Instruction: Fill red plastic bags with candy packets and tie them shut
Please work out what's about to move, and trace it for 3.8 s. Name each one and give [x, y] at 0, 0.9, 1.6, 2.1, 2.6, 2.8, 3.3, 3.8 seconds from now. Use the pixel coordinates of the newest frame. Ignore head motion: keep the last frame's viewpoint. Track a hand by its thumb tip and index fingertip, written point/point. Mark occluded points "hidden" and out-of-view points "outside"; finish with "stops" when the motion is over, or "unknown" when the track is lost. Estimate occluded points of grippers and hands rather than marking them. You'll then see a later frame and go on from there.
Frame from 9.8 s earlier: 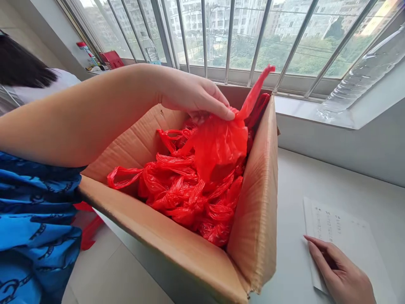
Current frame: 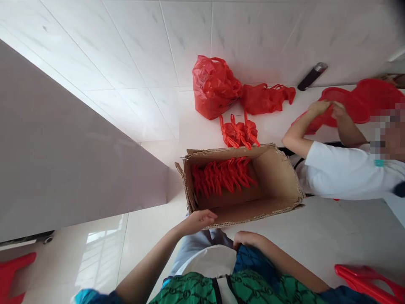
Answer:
bunch of red plastic bags: [221, 177] [221, 172] [220, 174] [230, 174] [153, 246] outside outside outside
left hand: [212, 217]/[215, 214] [219, 175]/[204, 174] [211, 177]/[205, 176] [220, 182]/[211, 177] unknown

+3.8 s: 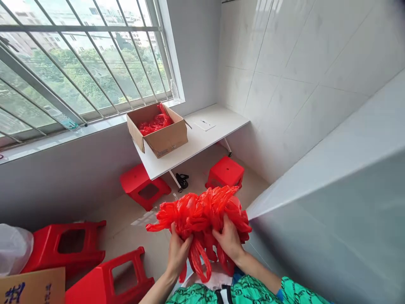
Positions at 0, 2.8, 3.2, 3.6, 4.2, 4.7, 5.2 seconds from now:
bunch of red plastic bags: [202, 218] [210, 107] stops
right hand: [216, 229]/[216, 216] [225, 122]/[227, 121] [222, 123]/[221, 122] [219, 125]/[218, 124] [213, 121]/[211, 121] [205, 120]/[205, 121] [203, 121]/[203, 121]

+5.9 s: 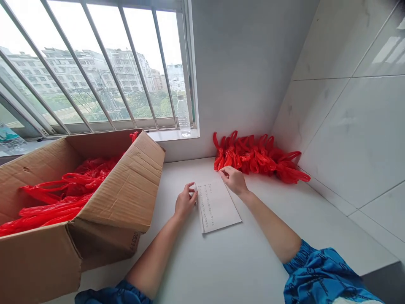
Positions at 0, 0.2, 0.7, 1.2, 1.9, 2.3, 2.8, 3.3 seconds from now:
red plastic bag: hidden [220, 158] [211, 166] [209, 189] [211, 186] [213, 193] [214, 182] [217, 180]
left hand: [197, 191]/[195, 184] [196, 192]/[194, 184] [194, 189]/[193, 184] [197, 178]/[200, 176] [192, 178]/[196, 175] [209, 187]/[210, 188] [205, 182]/[206, 171] [195, 175]/[193, 175]
right hand: [222, 171]/[220, 173] [215, 159]/[215, 156] [221, 166]/[220, 164] [212, 187]/[218, 189] [235, 180]/[232, 184] [216, 186]/[217, 185] [226, 179]/[229, 174] [239, 168]/[239, 156]

